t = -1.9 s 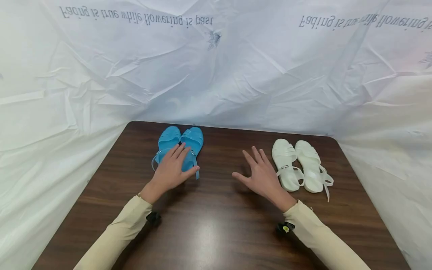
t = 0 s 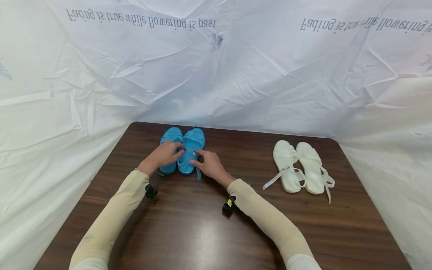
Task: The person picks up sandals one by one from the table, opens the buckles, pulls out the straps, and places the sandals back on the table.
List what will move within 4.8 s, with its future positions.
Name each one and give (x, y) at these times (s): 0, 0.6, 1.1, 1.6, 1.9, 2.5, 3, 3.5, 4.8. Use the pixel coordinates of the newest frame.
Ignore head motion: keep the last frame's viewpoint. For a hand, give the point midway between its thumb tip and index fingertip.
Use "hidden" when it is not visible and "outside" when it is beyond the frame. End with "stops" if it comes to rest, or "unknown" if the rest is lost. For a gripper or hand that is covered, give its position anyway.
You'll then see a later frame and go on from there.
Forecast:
blue jelly sandal: (190, 151) (192, 151) (199, 153) (213, 160) (223, 168) (232, 190) (231, 196) stops
left hand: (184, 150) (187, 149) (195, 148) (209, 156) (217, 164) (226, 186) (224, 194) (226, 201) (241, 211)
right hand: (192, 156) (196, 155) (205, 154) (221, 164) (231, 174) (242, 195) (240, 206) (240, 211) (242, 214)

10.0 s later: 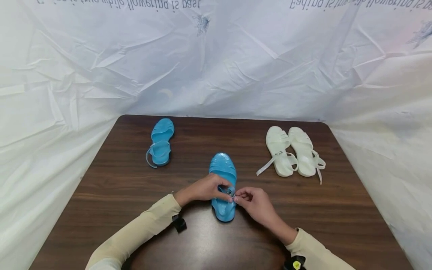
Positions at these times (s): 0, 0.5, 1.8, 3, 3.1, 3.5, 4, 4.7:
left hand: (235, 200) (235, 199) (233, 201) (235, 201) (236, 201) (236, 200) (234, 200) (229, 191)
right hand: (236, 199) (239, 201) (237, 202) (237, 195) (237, 196) (239, 196) (247, 196) (248, 202)

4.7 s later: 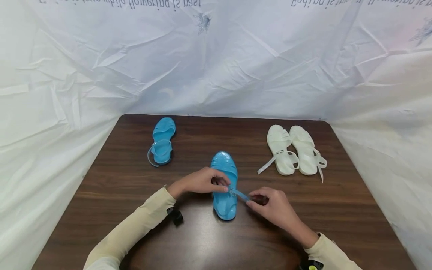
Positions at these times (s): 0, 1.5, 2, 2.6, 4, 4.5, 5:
right hand: (250, 201) (231, 196) (232, 197) (232, 197) stops

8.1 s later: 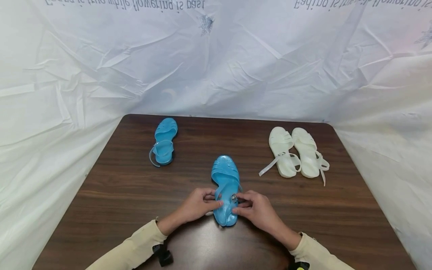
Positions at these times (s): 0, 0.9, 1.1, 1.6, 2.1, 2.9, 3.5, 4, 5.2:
blue jelly sandal: (227, 191) (220, 177) (216, 171) (207, 154) (197, 143) (189, 141) stops
blue jelly sandal: (165, 141) (165, 141) (165, 141) (165, 141) (165, 141) (165, 141) (164, 142) (163, 142) (159, 134)
left hand: (224, 201) (217, 185) (213, 178) (202, 157) (182, 139) (156, 142) (156, 145) (156, 145) (149, 135)
right hand: (234, 205) (229, 188) (225, 182) (215, 162) (205, 149) (196, 146) (194, 147) (193, 146) (182, 134)

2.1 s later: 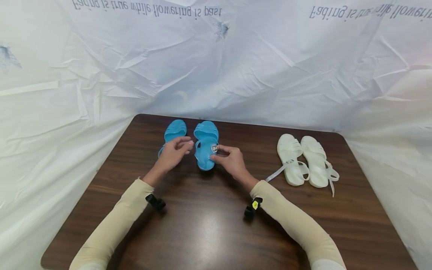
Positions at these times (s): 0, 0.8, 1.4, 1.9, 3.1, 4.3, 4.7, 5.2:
blue jelly sandal: (207, 145) (198, 142) stops
blue jelly sandal: (173, 138) (173, 138) (174, 142) (174, 142) (170, 134) (209, 138) (224, 151) (234, 172)
left hand: (192, 140) (166, 142) (166, 145) (166, 145) (160, 135) (199, 143) (215, 158) (227, 180)
right hand: (214, 152) (204, 148) (203, 149) (202, 148) (192, 135) (213, 143) (228, 159) (240, 182)

